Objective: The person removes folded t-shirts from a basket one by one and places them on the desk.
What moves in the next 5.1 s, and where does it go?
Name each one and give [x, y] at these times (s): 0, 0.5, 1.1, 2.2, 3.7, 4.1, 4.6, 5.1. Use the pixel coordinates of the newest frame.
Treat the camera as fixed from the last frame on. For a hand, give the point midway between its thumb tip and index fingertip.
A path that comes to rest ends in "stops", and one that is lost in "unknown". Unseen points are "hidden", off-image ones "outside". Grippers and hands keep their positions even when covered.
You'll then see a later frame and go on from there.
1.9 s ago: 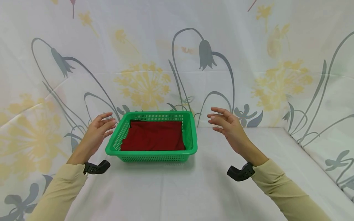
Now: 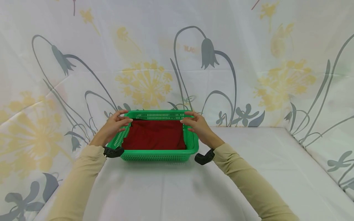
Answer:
left hand: [132, 115] [137, 116] [137, 118] [138, 121] [138, 125] [138, 126] [139, 127] [141, 128]
right hand: [184, 116] [179, 115] [177, 117] [176, 123] [175, 126] [174, 127] stops

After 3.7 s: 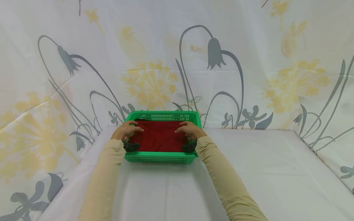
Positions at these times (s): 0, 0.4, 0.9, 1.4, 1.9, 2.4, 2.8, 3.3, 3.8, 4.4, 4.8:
folded red t-shirt: [160, 138] [160, 138] [160, 138] [159, 137] [159, 137] [160, 137] [159, 137] [159, 136] [158, 134] [159, 131] [159, 129]
left hand: [142, 126] [142, 127] [143, 128] [145, 128] [144, 130] [144, 129] [143, 128] [143, 125] [143, 124] [143, 119] [143, 117]
right hand: [179, 127] [178, 128] [178, 131] [178, 130] [177, 130] [177, 129] [177, 128] [176, 126] [177, 124] [177, 119] [179, 117]

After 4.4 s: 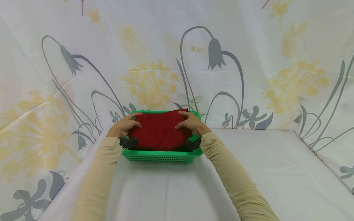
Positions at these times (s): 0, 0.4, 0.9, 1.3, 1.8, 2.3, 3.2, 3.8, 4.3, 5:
folded red t-shirt: [159, 131] [160, 129] [162, 126] [165, 125] [170, 124] [183, 124] [216, 124] [235, 124] [247, 127] [255, 135]
left hand: [144, 119] [144, 116] [145, 114] [146, 113] [150, 113] [159, 112] [186, 111] [204, 112] [217, 115] [228, 123]
right hand: [178, 119] [179, 117] [181, 114] [185, 112] [193, 112] [207, 111] [241, 112] [261, 113] [273, 117] [277, 124]

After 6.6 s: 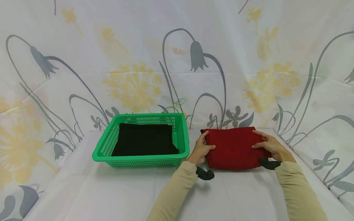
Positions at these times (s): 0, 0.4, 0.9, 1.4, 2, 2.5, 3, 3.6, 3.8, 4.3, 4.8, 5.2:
left hand: [213, 138] [213, 140] [212, 142] [212, 144] [211, 144] [212, 146] [215, 146] [212, 144] [209, 142] [194, 137] [179, 136] [165, 133]
right hand: [251, 137] [252, 140] [253, 143] [256, 147] [260, 147] [260, 143] [258, 141] [249, 141] [246, 141] [235, 137] [221, 132] [208, 128]

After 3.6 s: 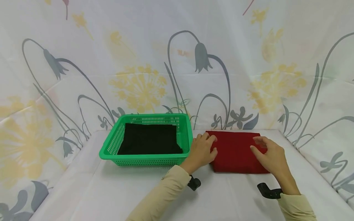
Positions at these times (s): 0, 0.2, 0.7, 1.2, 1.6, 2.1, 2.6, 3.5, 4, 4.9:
left hand: [216, 144] [213, 143] [199, 137] [183, 136] [169, 133] [151, 124] [141, 118] [134, 114] [134, 120] [136, 129]
right hand: [254, 142] [251, 141] [239, 137] [225, 132] [212, 128] [194, 122] [181, 115] [173, 116] [170, 119] [169, 127]

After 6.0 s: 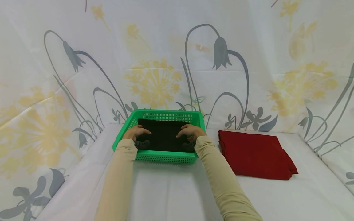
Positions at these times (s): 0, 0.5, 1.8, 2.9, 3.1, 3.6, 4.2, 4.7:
folded black t-shirt: [163, 136] [163, 136] [163, 135] [165, 129] [165, 128] [166, 123] [169, 121] [172, 120]
left hand: [148, 128] [148, 129] [147, 124] [147, 115] [147, 113] [146, 109] [147, 107] [150, 106]
right hand: [181, 131] [180, 131] [179, 126] [183, 117] [184, 115] [185, 112] [189, 109] [193, 108]

